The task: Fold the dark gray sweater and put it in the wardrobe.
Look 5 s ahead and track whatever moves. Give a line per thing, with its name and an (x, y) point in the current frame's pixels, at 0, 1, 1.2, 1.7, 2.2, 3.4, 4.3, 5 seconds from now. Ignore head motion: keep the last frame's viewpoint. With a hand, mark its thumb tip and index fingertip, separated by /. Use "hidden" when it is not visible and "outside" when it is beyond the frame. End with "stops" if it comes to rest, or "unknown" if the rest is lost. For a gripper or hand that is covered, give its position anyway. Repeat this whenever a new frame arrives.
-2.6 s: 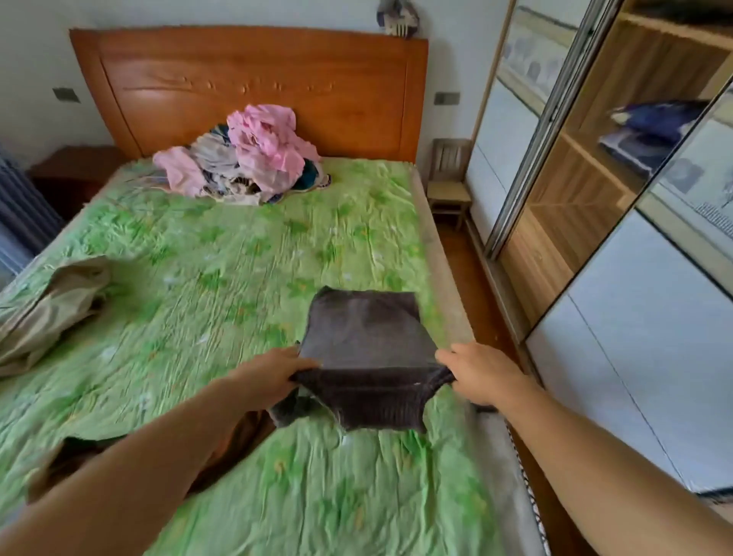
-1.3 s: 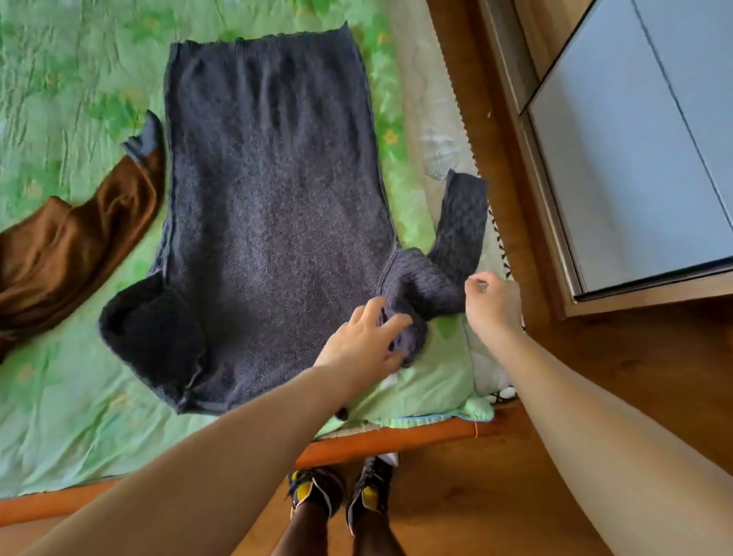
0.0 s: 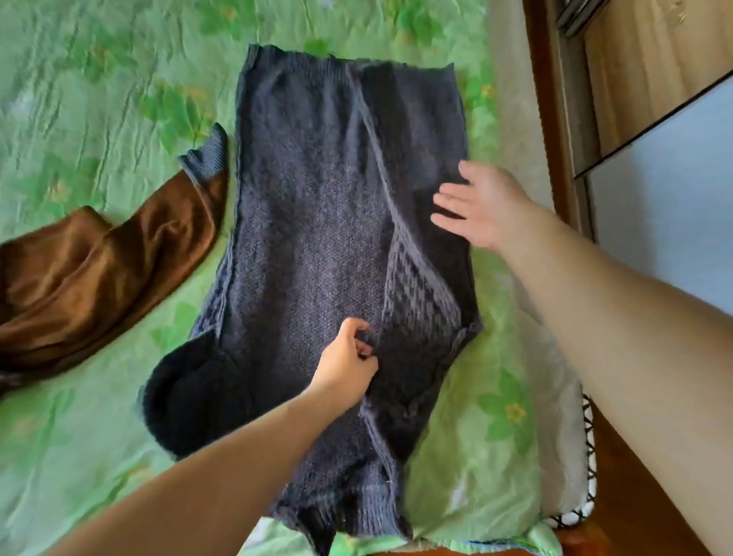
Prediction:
dark gray knit sweater: (338, 275) (365, 246) (365, 238) (359, 244) (346, 258) (338, 282) (294, 276) (336, 243)
left hand: (371, 360)/(369, 331) (391, 159)/(401, 124) (396, 147)/(387, 134) (375, 158)/(379, 135) (389, 381)/(379, 334) (152, 370)/(159, 372) (73, 175)/(159, 200) (277, 147)/(283, 123)
right hand: (455, 170)/(448, 171) (418, 168)/(412, 162) (416, 158)/(416, 162) (420, 161)/(423, 144) (421, 318)/(439, 275) (242, 379)/(245, 358) (198, 275)/(127, 213) (305, 147)/(294, 124)

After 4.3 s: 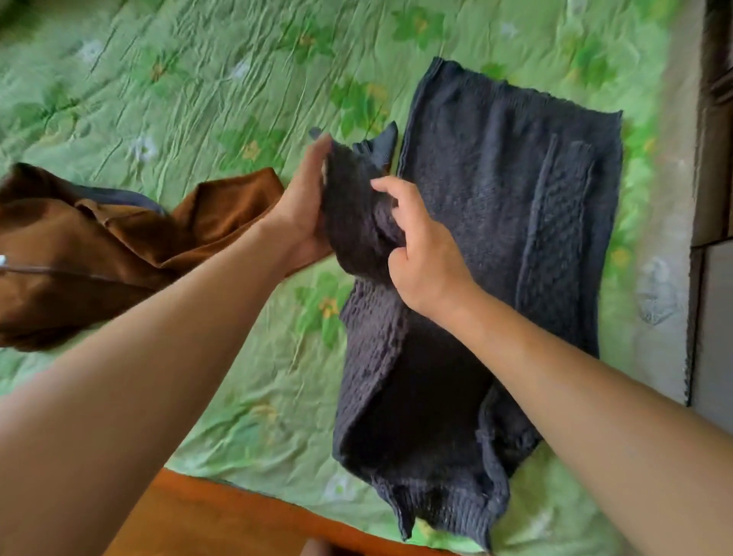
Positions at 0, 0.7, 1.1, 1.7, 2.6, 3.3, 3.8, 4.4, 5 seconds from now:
dark gray knit sweater: (487, 275) (490, 253) (485, 254) (495, 240) (480, 303) (507, 250) (503, 248) (562, 230) (534, 291)
left hand: (337, 143)/(378, 178) (459, 153)/(472, 134) (455, 135)/(458, 116) (412, 298)/(417, 263) (383, 432)/(401, 416) (399, 348)/(404, 323) (372, 375)/(401, 344) (425, 297)/(427, 279) (436, 273)/(437, 256)
right hand: (402, 251)/(372, 185) (483, 159)/(485, 137) (484, 156)/(477, 129) (447, 285)/(457, 248) (516, 470)/(491, 440) (525, 382)/(540, 361) (547, 406)/(523, 369) (624, 338)/(619, 317) (614, 332)/(613, 316)

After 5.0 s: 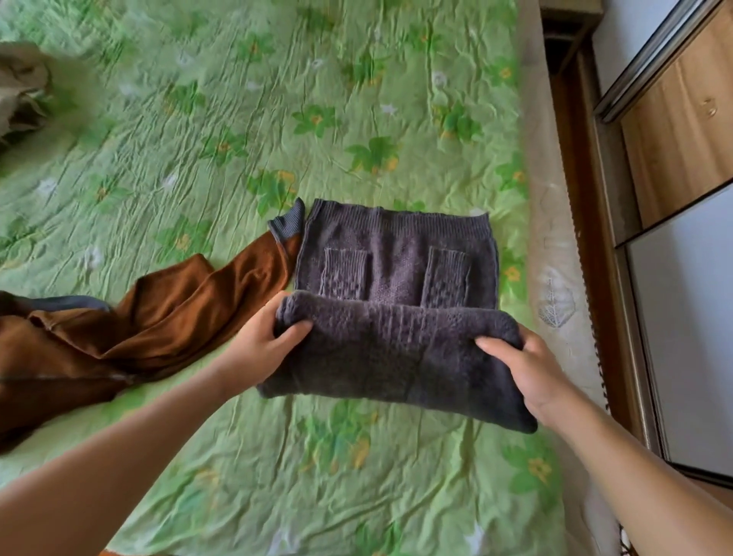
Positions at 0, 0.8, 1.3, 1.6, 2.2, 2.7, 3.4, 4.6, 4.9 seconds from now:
dark gray knit sweater: (399, 321) (397, 284) (397, 283) (394, 274) (397, 276) (395, 336) (389, 369) (379, 387) (422, 370)
left hand: (311, 322)/(313, 308) (340, 212)/(325, 186) (375, 241)/(374, 213) (374, 290)/(371, 257) (317, 355)/(327, 324) (309, 413)/(325, 387) (355, 329)/(345, 291) (315, 421)/(300, 407) (414, 436)/(396, 415)
right hand: (476, 343)/(471, 330) (458, 226)/(473, 212) (412, 242)/(420, 214) (407, 289)/(415, 255) (456, 355)/(442, 329) (474, 416)/(450, 398) (416, 325)/(432, 291) (325, 307)/(320, 302) (422, 294)/(410, 295)

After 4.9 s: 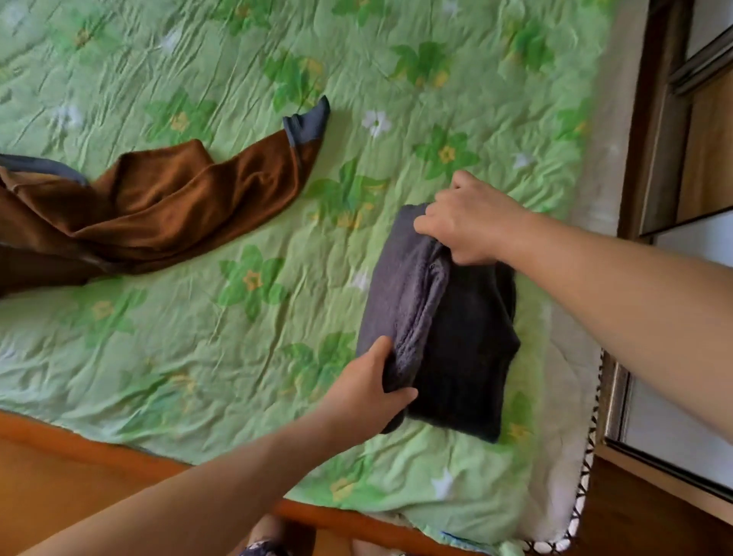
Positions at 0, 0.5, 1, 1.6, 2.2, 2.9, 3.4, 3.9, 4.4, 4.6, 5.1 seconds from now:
dark gray knit sweater: (438, 321) (463, 321) (468, 328) (431, 277) (417, 268) (419, 277) (420, 276) (422, 286) outside hidden hidden
left hand: (416, 386)/(400, 362) (511, 416)/(495, 381) (424, 399)/(404, 364) (372, 233)/(362, 192) (392, 270)/(393, 229) (387, 294)/(376, 241) (362, 271)/(344, 234) (349, 271)/(363, 236) (558, 131)/outside unknown
right hand: (456, 240)/(442, 238) (527, 278)/(510, 271) (465, 273)/(472, 247) (479, 271)/(526, 221) (414, 274)/(424, 237) (447, 288)/(466, 245) (475, 272)/(497, 248) (480, 295)/(507, 250) outside unknown

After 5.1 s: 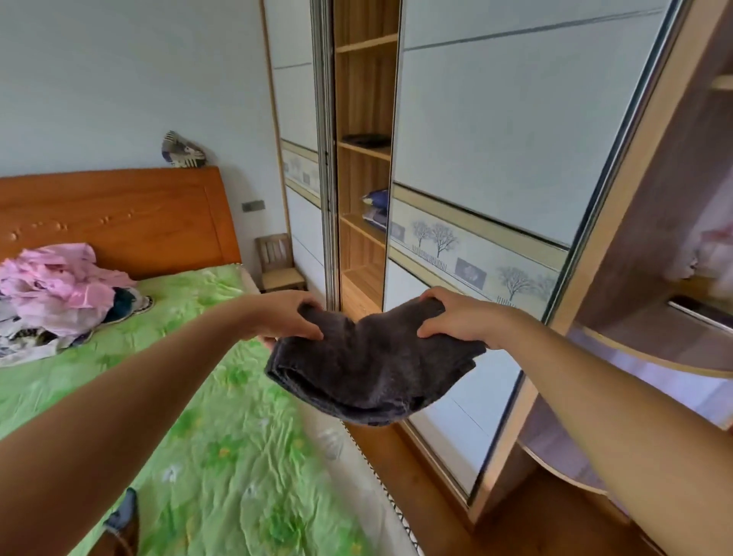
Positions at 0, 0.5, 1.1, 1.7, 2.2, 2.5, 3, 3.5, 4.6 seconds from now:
dark gray knit sweater: (372, 365) (462, 319) (413, 281) (331, 225) (295, 191) (299, 166) (335, 136) (381, 127) (440, 132)
left hand: (322, 332)/(326, 314) (429, 292)/(420, 278) (384, 259)/(376, 250) (304, 209)/(297, 203) (272, 171)/(266, 168) (276, 148)/(273, 144) (316, 114)/(318, 111) (366, 107)/(369, 104) (430, 128)/(437, 125)
right hand: (416, 330)/(416, 304) (505, 286)/(493, 262) (444, 254)/(436, 237) (347, 201)/(343, 192) (311, 166)/(306, 159) (313, 142)/(311, 135) (347, 117)/(348, 112) (395, 111)/(406, 103) (462, 128)/(473, 126)

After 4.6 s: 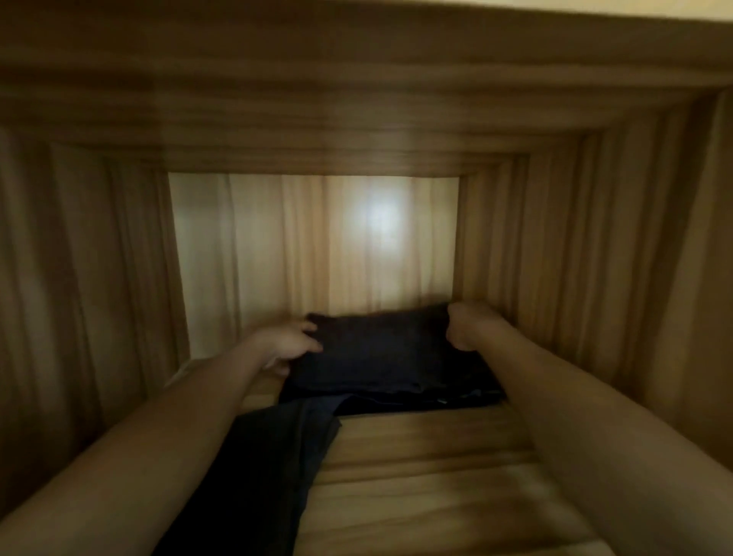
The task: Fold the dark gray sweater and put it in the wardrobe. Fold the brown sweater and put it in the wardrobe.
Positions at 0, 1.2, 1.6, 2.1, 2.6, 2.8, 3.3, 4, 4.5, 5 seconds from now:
dark gray knit sweater: (384, 353) (382, 363) (386, 358) (379, 364) (332, 389) (332, 389) (332, 389) hidden hidden hidden
left hand: (324, 344)/(320, 328) (360, 339)/(344, 334) (361, 354)/(334, 333) (343, 384)/(334, 352) (469, 518)/(460, 464) outside unknown
right hand: (450, 333)/(453, 320) (398, 335)/(416, 320) (403, 342)/(419, 322) (418, 397)/(443, 393) outside/(617, 541) outside unknown

